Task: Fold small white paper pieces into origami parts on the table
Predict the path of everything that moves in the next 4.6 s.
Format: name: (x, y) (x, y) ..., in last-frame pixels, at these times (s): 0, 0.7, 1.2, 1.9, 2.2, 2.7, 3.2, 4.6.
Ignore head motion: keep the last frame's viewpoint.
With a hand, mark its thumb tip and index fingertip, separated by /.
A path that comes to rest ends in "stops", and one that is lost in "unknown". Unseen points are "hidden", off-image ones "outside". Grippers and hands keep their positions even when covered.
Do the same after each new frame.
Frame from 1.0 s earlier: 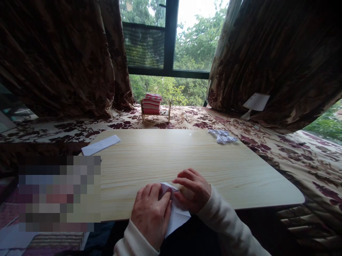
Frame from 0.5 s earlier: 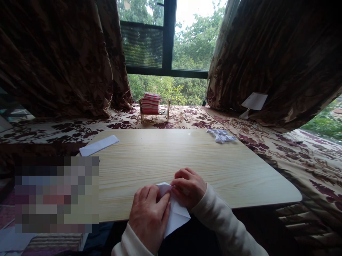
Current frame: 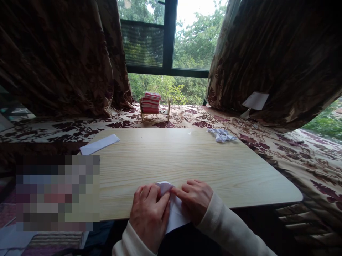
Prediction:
left hand: (169, 199)/(173, 192) (161, 187)/(163, 185) (161, 197)/(166, 190) (162, 198)/(167, 189) (161, 199)/(167, 189) (160, 200)/(166, 190) (161, 198)/(167, 189) (161, 199)/(166, 194)
right hand: (180, 198)/(172, 192) (175, 196)/(169, 188) (175, 195)/(173, 195) (174, 193)/(172, 194) (171, 195)/(168, 190) (183, 196)/(172, 183) (181, 195)/(171, 188) (177, 196)/(170, 195)

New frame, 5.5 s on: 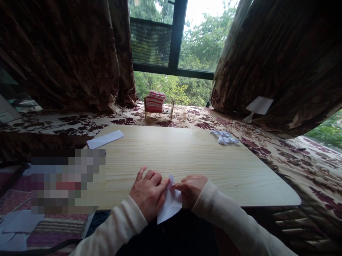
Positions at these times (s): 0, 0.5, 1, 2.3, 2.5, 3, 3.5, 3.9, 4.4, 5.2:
left hand: (166, 190)/(170, 182) (176, 216)/(176, 191) (178, 218)/(177, 190) (167, 199)/(176, 188) (173, 187)/(182, 184) (166, 184)/(167, 189) (165, 198)/(168, 187) (165, 199)/(168, 187) (168, 199)/(169, 186) (167, 198)/(169, 189)
right hand: (180, 194)/(176, 194) (182, 194)/(171, 187) (184, 193)/(173, 188) (181, 196)/(176, 193) (182, 195)/(179, 195) (180, 195)/(174, 190) (180, 196)/(173, 188) (178, 196)/(169, 185) (178, 199)/(169, 187) (181, 199)/(172, 189)

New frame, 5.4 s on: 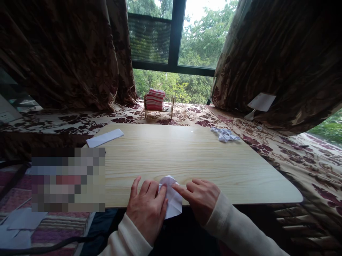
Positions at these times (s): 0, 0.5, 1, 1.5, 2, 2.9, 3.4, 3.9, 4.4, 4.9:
white folded origami paper: (170, 197) (171, 197) (175, 199) stops
left hand: (166, 195)/(168, 187) (166, 195)/(169, 187) (172, 197)/(177, 184) (173, 198)/(176, 186) (173, 198)/(176, 187) (170, 192)/(175, 182) (171, 182)/(174, 181) (172, 186)/(174, 182) (172, 190)/(177, 183) (173, 191)/(179, 185)
right hand: (186, 196)/(172, 184) (189, 188)/(176, 175) (185, 192)/(176, 185) (180, 186)/(173, 179) (179, 182)/(177, 185) (181, 188)/(175, 184) (181, 187)/(174, 182) (181, 188)/(174, 183) (181, 187)/(175, 184) (188, 191)/(181, 185)

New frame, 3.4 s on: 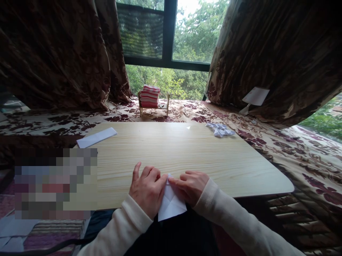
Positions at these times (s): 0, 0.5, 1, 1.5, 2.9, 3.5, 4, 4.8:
white folded origami paper: (170, 199) (170, 199) (171, 199) (171, 198) (170, 199) (173, 182) (163, 179) (157, 181)
left hand: (165, 181)/(168, 179) (166, 185)/(169, 180) (166, 189)/(171, 181) (167, 190)/(174, 183) (167, 184)/(171, 179) (163, 193)/(164, 181) (160, 206)/(163, 189) (158, 211)/(164, 193)
right hand: (176, 185)/(169, 180) (176, 185)/(169, 181) (176, 185)/(170, 182) (183, 189)/(176, 183) (185, 198)/(170, 182) (193, 167)/(179, 158) (178, 191)/(166, 180) (176, 182)/(167, 177)

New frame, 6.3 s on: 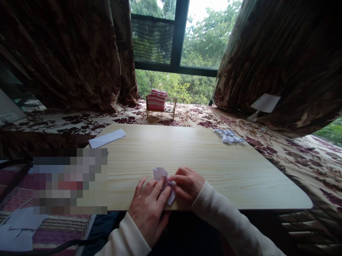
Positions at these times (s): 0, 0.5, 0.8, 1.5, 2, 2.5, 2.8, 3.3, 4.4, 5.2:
right hand: (175, 187)/(167, 182) (176, 186)/(167, 184) (179, 185)/(170, 186) (176, 183)/(171, 183) (181, 183)/(172, 182) (176, 182)/(171, 182) (181, 185)/(176, 186) (177, 183)/(173, 182) stops

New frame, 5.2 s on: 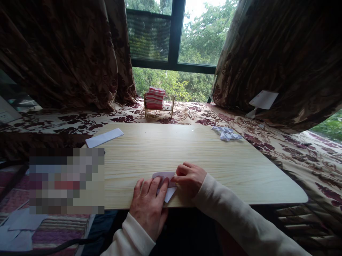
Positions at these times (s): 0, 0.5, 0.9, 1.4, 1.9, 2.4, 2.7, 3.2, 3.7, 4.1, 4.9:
left hand: (163, 204)/(170, 180) (163, 204)/(171, 182) (167, 205)/(169, 180) (166, 204)/(168, 184) (162, 204)/(168, 182) (162, 203)/(167, 182) (164, 203)/(167, 184) (164, 202)/(167, 186) (164, 203)/(168, 184) stops
right hand: (175, 180)/(170, 182) (174, 178)/(172, 180) (175, 175)/(166, 176) (165, 181)/(166, 178) (166, 173)/(168, 175) (172, 179)/(169, 179) (172, 180)/(167, 180) (174, 182)/(164, 181) (180, 184)/(169, 184) (176, 182)/(167, 184) (171, 182)/(167, 184)

